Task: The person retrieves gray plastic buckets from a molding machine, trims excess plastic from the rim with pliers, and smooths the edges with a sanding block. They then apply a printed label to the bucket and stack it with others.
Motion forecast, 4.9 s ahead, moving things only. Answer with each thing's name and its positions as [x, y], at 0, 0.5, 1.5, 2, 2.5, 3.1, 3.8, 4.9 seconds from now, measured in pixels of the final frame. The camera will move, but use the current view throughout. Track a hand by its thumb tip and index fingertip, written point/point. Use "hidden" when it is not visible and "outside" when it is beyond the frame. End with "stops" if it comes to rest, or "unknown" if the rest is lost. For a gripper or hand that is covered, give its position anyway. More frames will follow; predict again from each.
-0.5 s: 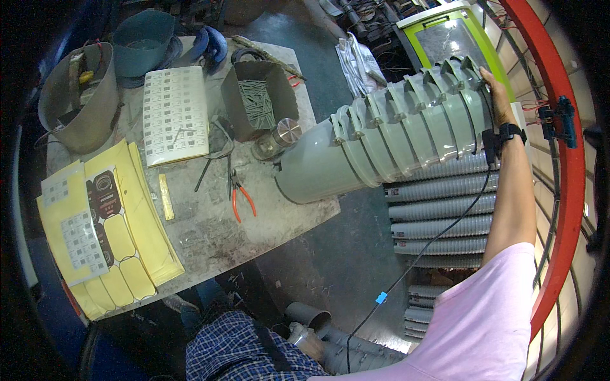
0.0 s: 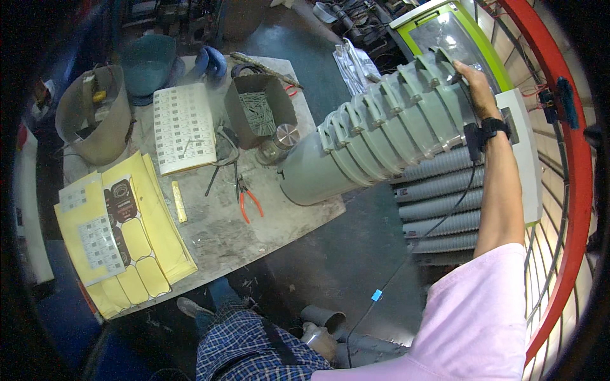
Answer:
right hand: [458, 65]/[451, 62] [457, 96]/[449, 89] [418, 160]/[409, 128] [432, 172]/[426, 145] [442, 150]/[438, 118] [444, 165]/[446, 133] [170, 324]/[160, 317] outside

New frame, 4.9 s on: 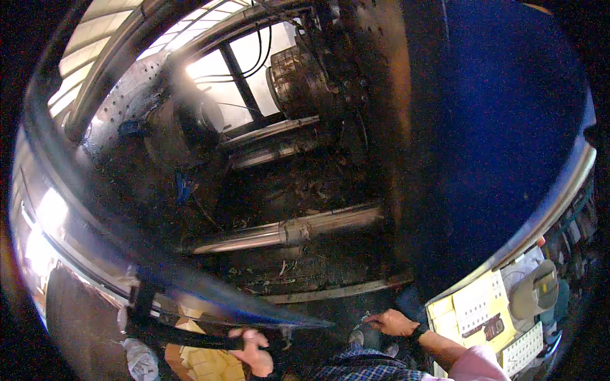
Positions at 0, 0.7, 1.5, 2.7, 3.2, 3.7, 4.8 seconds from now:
gray plastic bucket: [274, 88] [274, 88] [282, 86] [214, 246] [370, 344] [427, 364] outside
blue sliding machine door with window and black handle: [143, 291] [122, 301] [122, 273] [120, 295] [129, 308] [168, 305] [251, 326]
left hand: [251, 333]/[253, 337] [173, 320]/[160, 324] [166, 224]/[158, 227] [155, 314]/[153, 317] [160, 324]/[150, 318] [168, 324]/[161, 324] [244, 345]/[230, 338]
right hand: [371, 324]/[365, 319] [301, 155]/[294, 152] [297, 100]/[301, 102] [272, 235]/[273, 229] [421, 333]/[424, 325] [453, 370]/[454, 364] outside

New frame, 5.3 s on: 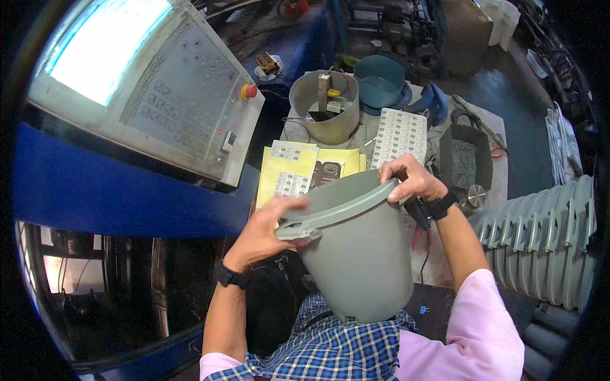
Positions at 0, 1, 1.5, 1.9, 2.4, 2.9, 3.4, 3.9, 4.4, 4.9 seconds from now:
gray plastic bucket: [355, 248] [348, 223] [352, 221] [354, 215] [351, 176] [377, 209] [379, 202] stops
blue sliding machine door with window and black handle: [143, 362] hidden hidden hidden hidden hidden [125, 366] hidden hidden [153, 296]
left hand: [298, 240]/[296, 205] [310, 217]/[311, 206] [316, 207]/[316, 200] [325, 196]/[323, 190] [364, 235]/[370, 201] [341, 262]/[353, 238] [200, 355]/[202, 353] [168, 362]/[170, 358] [164, 352]/[169, 349] [157, 308]/[161, 303]
right hand: [388, 200]/[384, 188] [338, 190]/[347, 164] [371, 172]/[373, 160] [422, 218]/[424, 210] [407, 224]/[408, 216] [423, 229]/[423, 221] [340, 93]/[339, 80] [255, 103]/[250, 95] [329, 85]/[323, 84] [463, 195]/[461, 190]

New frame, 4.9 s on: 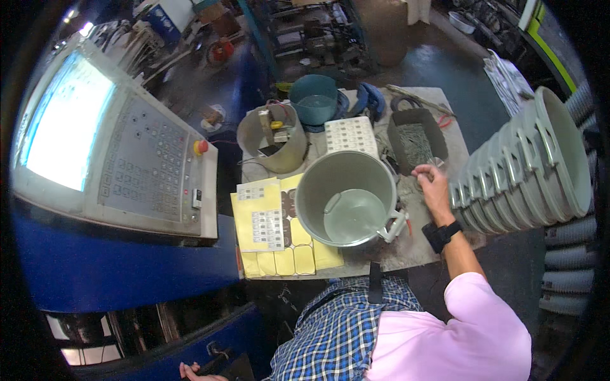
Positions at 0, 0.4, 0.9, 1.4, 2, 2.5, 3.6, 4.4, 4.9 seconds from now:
gray plastic bucket: [347, 198] [347, 198] [347, 198] [354, 215] [314, 261] [314, 260] [350, 232] stops
blue sliding machine door with window and black handle: [176, 357] [153, 348] [168, 351] stops
red-handled pliers: [407, 223] [407, 223] [407, 223] [407, 223] [407, 223] [397, 214] [379, 227] [371, 223] [369, 227]
left hand: [184, 368]/[186, 362] [169, 329]/[167, 323] [229, 337]/[206, 335] [322, 219]/[313, 220] [268, 253]/[278, 246] [286, 287]/[275, 278] [351, 275]/[356, 271] [359, 271]/[362, 265] [352, 223]/[351, 221]
right hand: [420, 173]/[416, 170] [408, 218]/[405, 215] [392, 230]/[392, 227] [404, 276]/[403, 271] [352, 267]/[357, 243] [394, 228]/[402, 216] [397, 237]/[386, 229] [380, 232]/[377, 221] [377, 230]/[380, 223]

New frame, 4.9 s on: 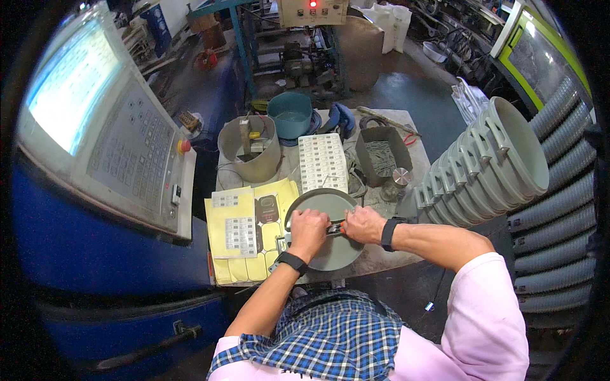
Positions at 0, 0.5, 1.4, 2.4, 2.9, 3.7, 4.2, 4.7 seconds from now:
gray plastic bucket: [324, 231] [334, 229] [326, 230] [284, 294] [271, 273] [272, 271] [267, 278] [267, 274]
red-handled pliers: [341, 228] [394, 241] hidden [381, 228] stops
slim yellow trimming tool: hidden hidden hidden [314, 216] [317, 198] [298, 257] [302, 247] [287, 257]
left hand: [325, 223]/[325, 221] [347, 147]/[343, 130] [274, 279]/[263, 275] [296, 334]/[291, 343] [293, 310]/[287, 314] [303, 297]/[298, 292] [301, 300]/[295, 295] [309, 303]/[305, 298]
right hand: [349, 230]/[350, 225] [395, 253]/[395, 249] [378, 240]/[371, 216] [314, 227]/[321, 222] [319, 202]/[317, 204] [314, 269]/[305, 253] [318, 256]/[305, 236] [303, 255]/[297, 240]

